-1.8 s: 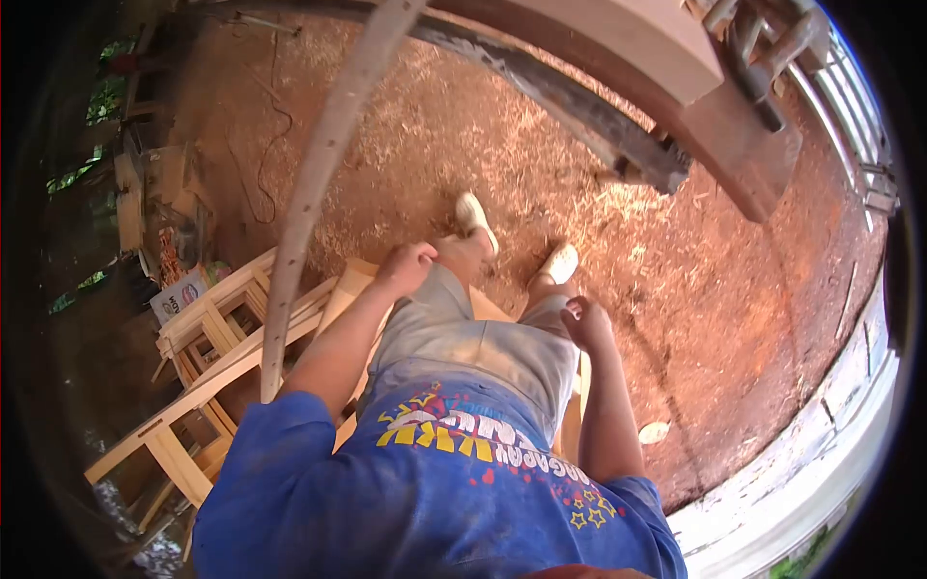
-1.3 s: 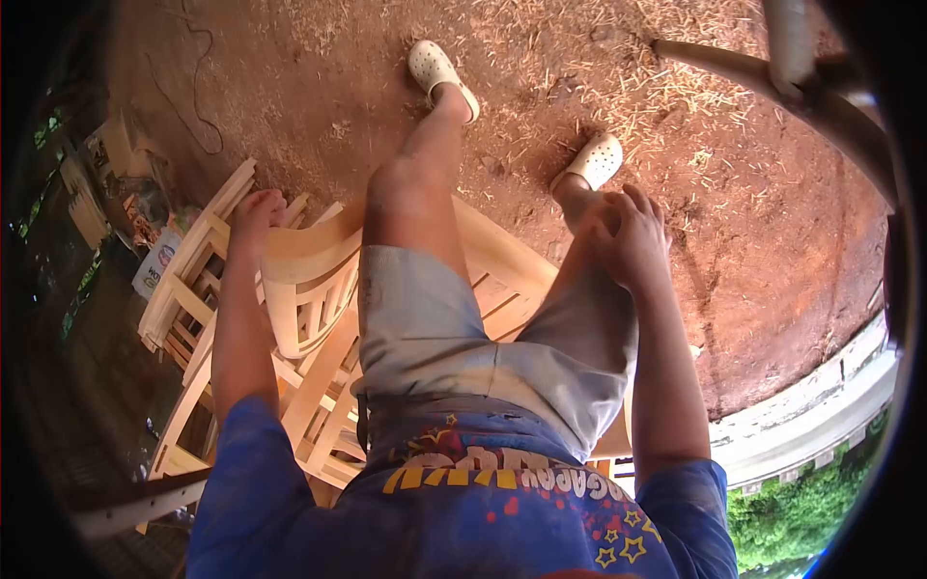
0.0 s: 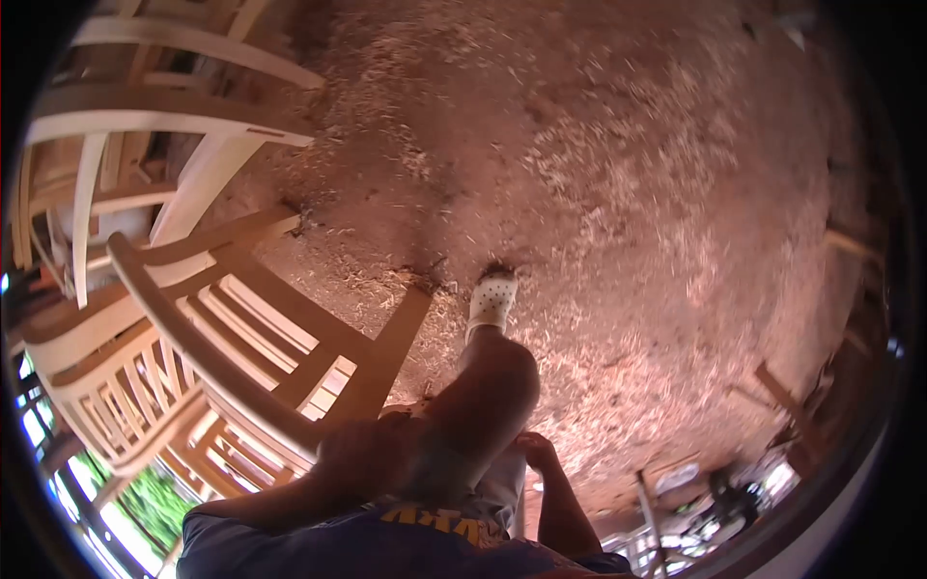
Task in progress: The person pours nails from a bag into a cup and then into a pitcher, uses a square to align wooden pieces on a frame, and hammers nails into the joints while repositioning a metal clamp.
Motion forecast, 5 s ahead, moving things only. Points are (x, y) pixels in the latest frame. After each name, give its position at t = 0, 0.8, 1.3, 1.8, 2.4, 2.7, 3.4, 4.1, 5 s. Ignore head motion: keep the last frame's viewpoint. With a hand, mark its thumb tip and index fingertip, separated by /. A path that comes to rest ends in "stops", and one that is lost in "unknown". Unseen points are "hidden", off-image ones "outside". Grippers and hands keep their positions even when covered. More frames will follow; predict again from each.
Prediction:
left hand: (411, 454)/(416, 427) (388, 292)/(395, 273) (235, 35)/(251, 38) (182, 53)/(185, 64) outside unknown
right hand: (517, 440)/(520, 433) (749, 209)/(740, 208) outside unknown

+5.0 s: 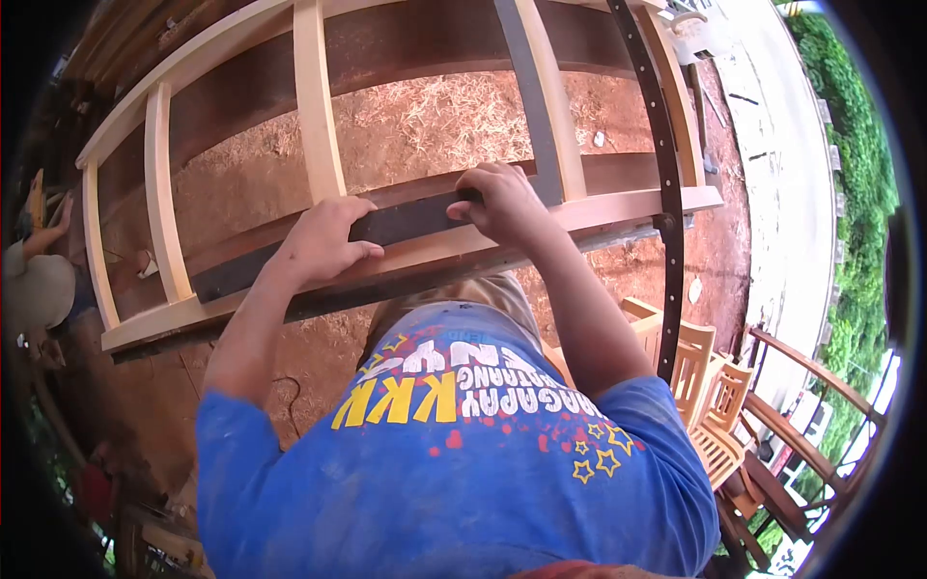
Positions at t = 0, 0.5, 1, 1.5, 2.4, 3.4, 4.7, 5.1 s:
dark metal framing square: (452, 211) (465, 207) (476, 207) (479, 206) (474, 208) (461, 189) outside outside
small metal nail: hidden hidden hidden hidden hidden hidden (701, 61) outside
left hand: (379, 251)/(371, 211) (401, 230)/(382, 210) (406, 237)/(382, 212) (407, 238)/(383, 211) (411, 236)/(384, 213) (433, 205)/(396, 189) (703, 58)/(694, 47) outside
right hand: (452, 210)/(461, 193) (459, 209)/(472, 193) (462, 207)/(474, 194) (465, 206)/(474, 193) (466, 208)/(474, 194) (482, 190)/(491, 174) (721, 175)/(713, 157) (720, 145)/(708, 126)

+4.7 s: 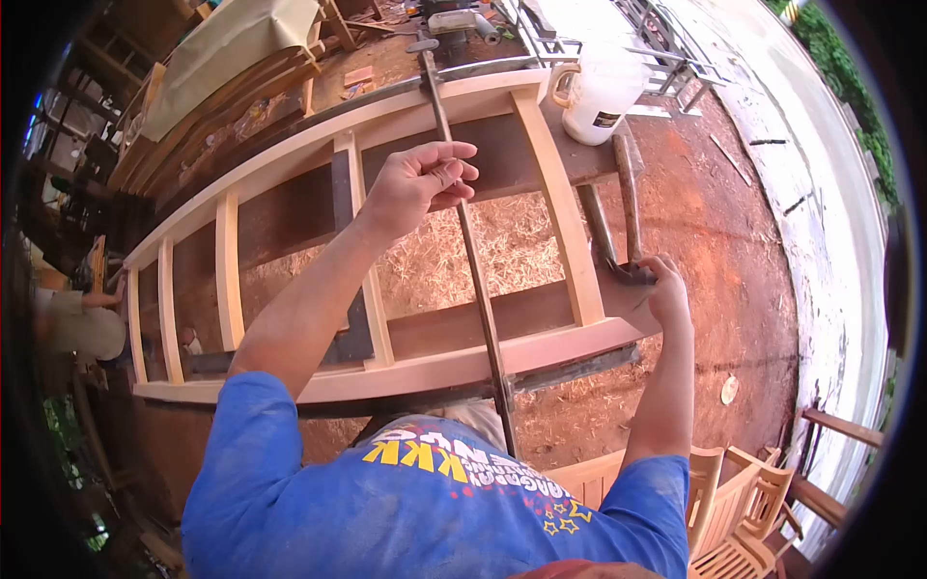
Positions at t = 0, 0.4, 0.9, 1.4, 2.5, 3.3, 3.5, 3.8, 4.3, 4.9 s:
claw hammer with wooden handle: (632, 217) (632, 217) (686, 248) (610, 151) (558, 102) (601, 23) (555, 91) (590, 14) (548, 49) (540, 75)
small metal nail: (442, 174) (506, 56) (514, 68) (515, 68) (519, 72) (517, 76) (517, 76) (517, 76) (517, 76) hidden
left hand: (458, 162)/(468, 145) (503, 59)/(505, 58) (520, 72)/(522, 70) (520, 72)/(521, 69) (523, 81)/(525, 76) (521, 118)/(497, 78) (526, 114)/(501, 71) (522, 117)/(489, 74) stops
right hand: (657, 285)/(641, 263) (650, 241)/(629, 220) (668, 251)/(673, 245) (587, 151)/(598, 147) (549, 100)/(557, 71) (561, 5)/outside (545, 93)/(559, 68) (559, 32)/outside (546, 87)/(567, 49) (536, 92)/(553, 57)

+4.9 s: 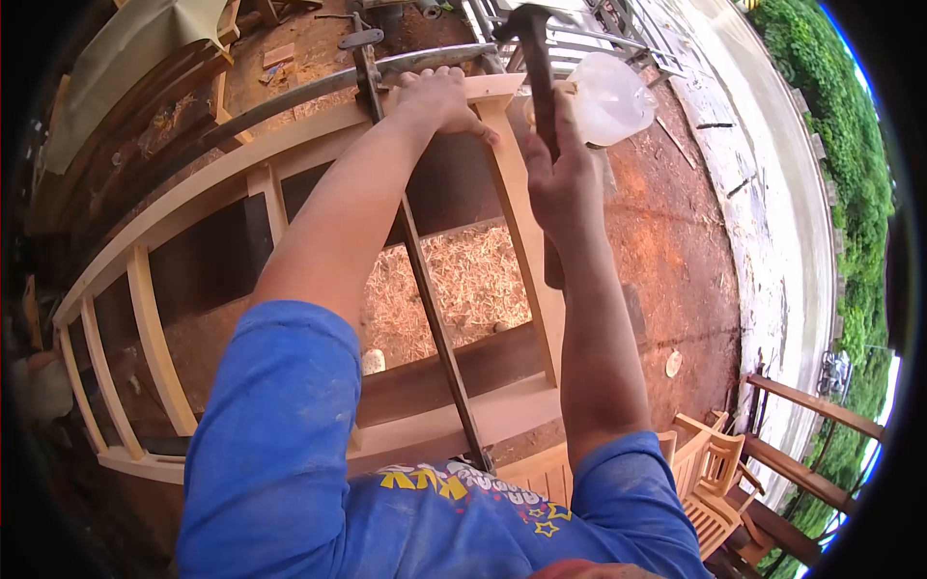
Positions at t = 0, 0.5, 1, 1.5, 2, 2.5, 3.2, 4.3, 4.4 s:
claw hammer with wooden handle: (545, 116) (543, 102) (534, 118) (640, 337) (642, 401) (620, 411) outside stops
translucent plastic pitcher of nails: (601, 101) (601, 101) (601, 101) (601, 101) (606, 121) (577, 213) (171, 427) (202, 450) (197, 450)
left hand: (492, 142)/(450, 77) (492, 147)/(450, 80) (491, 144)/(450, 79) (477, 88)/(452, 81) (598, 142)/(593, 102) (508, 299)/(456, 243) (178, 447)/(164, 452) (206, 458)/(200, 462) (203, 458)/(196, 463)
right hand: (533, 136)/(562, 87) (530, 133)/(561, 81) (527, 148)/(551, 98) (642, 377)/(652, 367) (613, 403)/(628, 396) (590, 397)/(605, 390) (661, 387)/(678, 373) (228, 395)/(228, 381) (210, 419)/(210, 406)

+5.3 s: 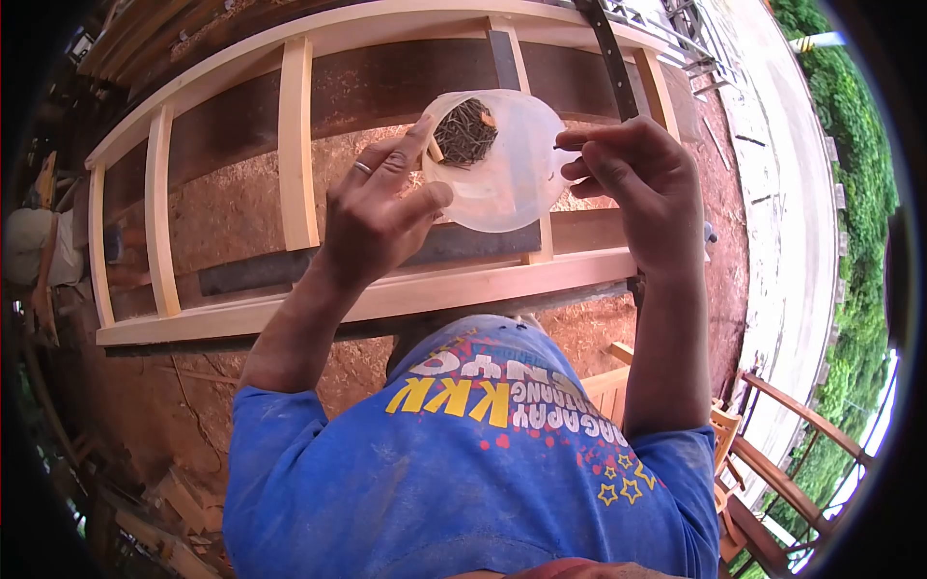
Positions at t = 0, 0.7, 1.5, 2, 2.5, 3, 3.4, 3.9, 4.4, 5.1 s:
translucent plastic pitcher of nails: (490, 159) (509, 164) (456, 100) (448, 111) (451, 102) (441, 62) (404, 46) stops
small metal nail: hidden hidden hidden hidden hidden hidden (529, 49) (657, 201) hidden hidden
left hand: (434, 200)/(436, 197) (449, 202)/(453, 195) (399, 134)/(399, 132) (396, 143)/(394, 141) (402, 132)/(396, 132) (402, 102)/(400, 93) (400, 73)/(376, 32) (666, 218)/(651, 214) (718, 300)/(730, 263) (744, 312)/(758, 290)
right hand: (592, 147)/(581, 142) (466, 171)/(470, 165) (435, 133)/(437, 127) (423, 140)/(428, 131) (425, 106)/(426, 95) (416, 70)/(419, 67) (545, 57)/(525, 67) (657, 232)/(638, 228) (715, 337)/(739, 331) (735, 344)/(768, 324)

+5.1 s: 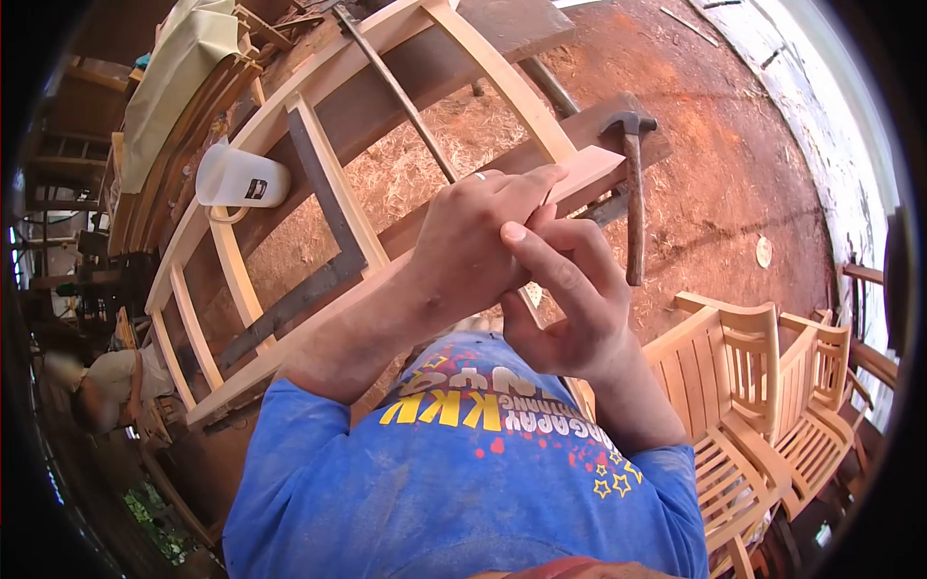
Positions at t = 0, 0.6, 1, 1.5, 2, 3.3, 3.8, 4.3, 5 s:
claw hammer with wooden handle: (634, 195) (634, 195) (634, 195) (634, 195) (634, 195) (661, 240) (636, 227) (646, 215) (810, 189)
left hand: (548, 222)/(561, 168) (563, 212)/(585, 158) (568, 224)/(597, 153) (578, 202)/(606, 143) (569, 163)/(585, 139) (567, 155)/(577, 155) (572, 157)/(577, 155) (576, 166)/(578, 148) (555, 197)/(529, 190)
right hand: (523, 291)/(505, 234) (529, 265)/(517, 188) (536, 252)/(554, 161) (546, 233)/(543, 178) (587, 194)/(606, 141) (636, 271)/(638, 276) (625, 242)/(638, 260) (633, 242)/(641, 260) (790, 220)/(749, 186)

